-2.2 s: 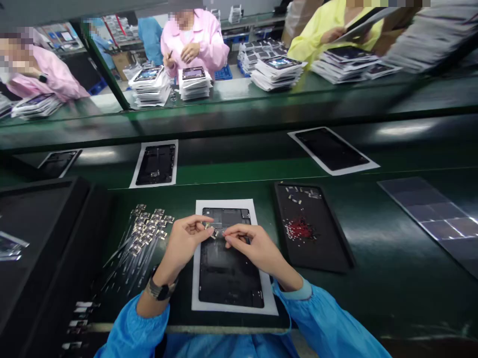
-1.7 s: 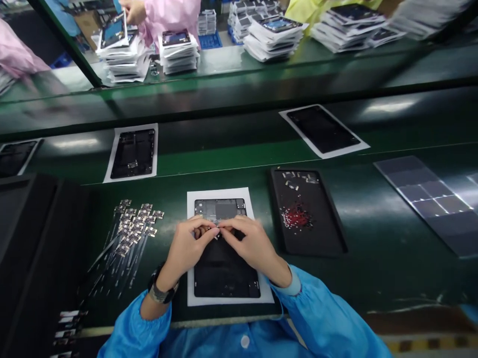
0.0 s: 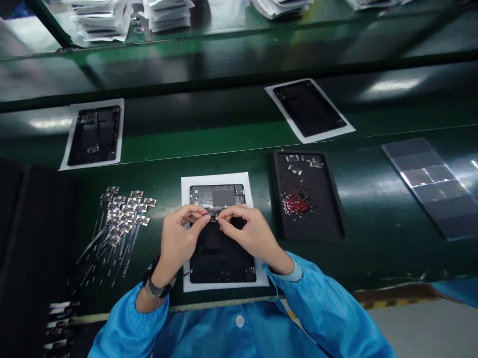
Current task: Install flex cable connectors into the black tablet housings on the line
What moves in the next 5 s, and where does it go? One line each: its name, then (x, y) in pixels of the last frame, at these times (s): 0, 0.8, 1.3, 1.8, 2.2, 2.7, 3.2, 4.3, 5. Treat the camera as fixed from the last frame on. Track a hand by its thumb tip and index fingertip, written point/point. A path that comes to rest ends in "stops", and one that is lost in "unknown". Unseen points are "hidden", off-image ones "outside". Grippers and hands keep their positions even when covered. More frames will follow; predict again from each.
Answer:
flex cable with connector board: (213, 216) (212, 222) (211, 226) (212, 230) (173, 209) (219, 222) (229, 230) (241, 257) (243, 255)
left hand: (210, 215)/(207, 213) (211, 219)/(208, 217) (212, 221)/(209, 219) (214, 223)/(211, 223) (172, 208)/(165, 200) (222, 231)/(215, 223) (231, 236)/(224, 230) (240, 257)/(238, 257) (242, 261)/(237, 256)
right hand: (220, 218)/(218, 224) (220, 223)/(220, 231) (218, 227)/(218, 232) (216, 231)/(217, 235) (241, 238)/(244, 239) (244, 253)/(244, 260) (245, 252)/(237, 255) (239, 259)/(242, 271) (239, 258)/(240, 267)

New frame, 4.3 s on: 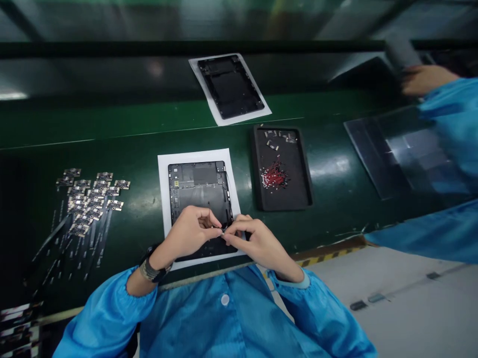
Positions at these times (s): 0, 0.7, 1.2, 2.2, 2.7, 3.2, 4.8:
black tablet housing on white sheet: (200, 199) (200, 199) (200, 199) (202, 214) (154, 145) (132, 98) (36, 71)
black tablet housing on white sheet: (230, 87) (230, 87) (230, 87) (196, 88) (195, 85) (205, 199) (203, 195)
flex cable with connector board: (223, 232) (225, 230) (225, 229) (205, 224) (162, 152) (135, 103) (39, 86)
left hand: (223, 231)/(220, 231) (224, 235)/(220, 231) (223, 234)/(220, 231) (182, 161)/(180, 164) (149, 98)/(146, 93) (116, 49)/(114, 52) (116, 208)/(114, 205)
right hand: (222, 234)/(224, 244) (222, 232)/(223, 240) (221, 235)/(222, 241) (223, 94)/(229, 96) (223, 103)/(229, 120) (246, 215)/(240, 213) (282, 177)/(280, 177)

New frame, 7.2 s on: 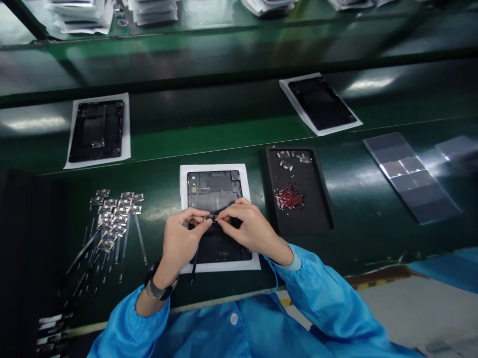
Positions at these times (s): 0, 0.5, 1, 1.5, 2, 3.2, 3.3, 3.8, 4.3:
flex cable with connector board: (209, 221) (210, 226) (211, 227) (173, 204) (219, 222) (232, 239) stops
left hand: (211, 219)/(211, 215) (214, 225)/(210, 218) (215, 227)/(211, 221) (175, 209)/(167, 196) (221, 230)/(213, 226) (232, 244)/(229, 238) (232, 244)/(229, 239) (233, 244)/(228, 238) (238, 243)/(229, 237)
right hand: (218, 219)/(217, 224) (216, 226)/(219, 230) (215, 229)/(219, 232) (233, 234)/(237, 235) (236, 244)/(235, 248) (237, 248)/(237, 253) stops

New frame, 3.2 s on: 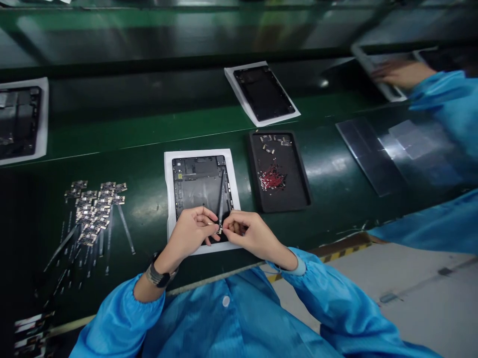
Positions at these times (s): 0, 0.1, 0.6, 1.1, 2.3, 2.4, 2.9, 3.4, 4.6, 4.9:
black tablet housing on white sheet: (202, 193) (202, 193) (202, 193) (202, 193) (202, 193) (202, 193) (202, 193) (206, 208) (109, 105) (20, 108)
black tablet housing on white sheet: (263, 92) (263, 92) (263, 92) (263, 92) (263, 92) (263, 92) (263, 92) (220, 96) (209, 193) (228, 196)
flex cable with connector board: (220, 223) (220, 224) (220, 224) (222, 223) (223, 230) (224, 230) (208, 226) (208, 227) (113, 123) (14, 129)
left hand: (219, 226)/(217, 221) (219, 226)/(217, 222) (221, 226)/(216, 221) (225, 225)/(216, 220) (230, 230)/(219, 226) (231, 231)/(220, 226) (205, 228)/(206, 232) (177, 159)/(178, 160) (100, 80)/(101, 73) (178, 130)/(179, 139)
right hand: (224, 230)/(225, 234) (225, 231)/(225, 235) (224, 228)/(225, 233) (225, 227)/(227, 234) (222, 235)/(228, 237) (223, 234)/(228, 237) (253, 176)/(246, 170) (244, 106)/(252, 106) (242, 197)/(236, 203) (257, 210)/(250, 207)

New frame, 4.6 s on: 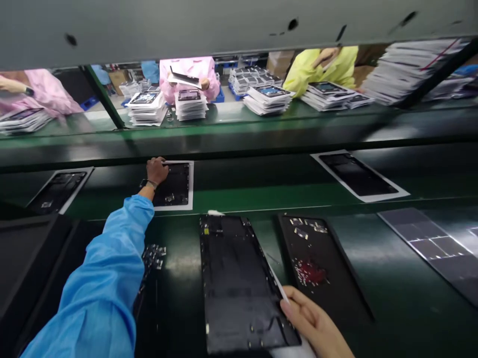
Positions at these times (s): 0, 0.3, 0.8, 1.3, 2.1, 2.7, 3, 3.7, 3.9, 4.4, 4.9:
black tablet housing on white sheet: (170, 185) (134, 213) stops
black tablet housing on white sheet: (243, 283) (260, 287) (235, 298) (231, 291) stops
flex cable with connector board: (170, 197) (129, 226) stops
flex cable with connector board: hidden hidden hidden hidden hidden hidden (154, 264) (149, 273) (137, 289) (212, 313) (219, 317)
left hand: (168, 167)/(169, 163) (215, 209)/(215, 214) (205, 231)/(203, 234) (185, 240)/(183, 231) (151, 266)/(150, 260) (156, 268)/(153, 265) (156, 266)/(155, 262) (153, 273)/(156, 269) (155, 284)/(153, 282) (211, 309)/(216, 307) (218, 313)/(227, 311)
right hand: (278, 299)/(271, 301) (296, 321)/(287, 310) (267, 336)/(268, 340) (319, 267)/(309, 261) (327, 274)/(326, 266) (239, 298)/(239, 302) (237, 297)/(238, 301) (237, 286)/(236, 292) (234, 292)/(234, 298) (227, 316)/(227, 323) (229, 318)/(229, 327)

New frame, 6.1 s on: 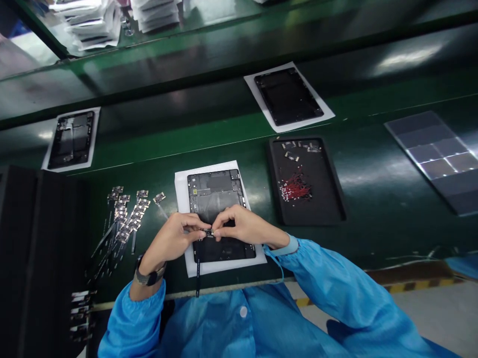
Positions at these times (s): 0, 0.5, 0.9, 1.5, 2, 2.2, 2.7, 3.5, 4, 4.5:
flex cable with connector board: (207, 235) (175, 215) (191, 210) (209, 219) (228, 231) (231, 232) (236, 238) (236, 240) (236, 241) (238, 246)
left hand: (205, 232)/(214, 230) (175, 214)/(171, 208) (194, 212)/(184, 205) (213, 225)/(209, 215) (229, 233)/(226, 229) (231, 234)/(228, 231) (239, 242)/(235, 236) (240, 242)/(232, 239) (238, 242)/(232, 240) (238, 245)/(235, 243)
right hand: (212, 233)/(215, 240) (246, 228)/(252, 236) (238, 238)/(241, 245) (243, 239)/(242, 243) (238, 243)/(235, 237) (241, 243)/(238, 242) (239, 243)/(240, 248) (237, 243)/(239, 248) (237, 243)/(239, 250) (236, 246)/(242, 253)

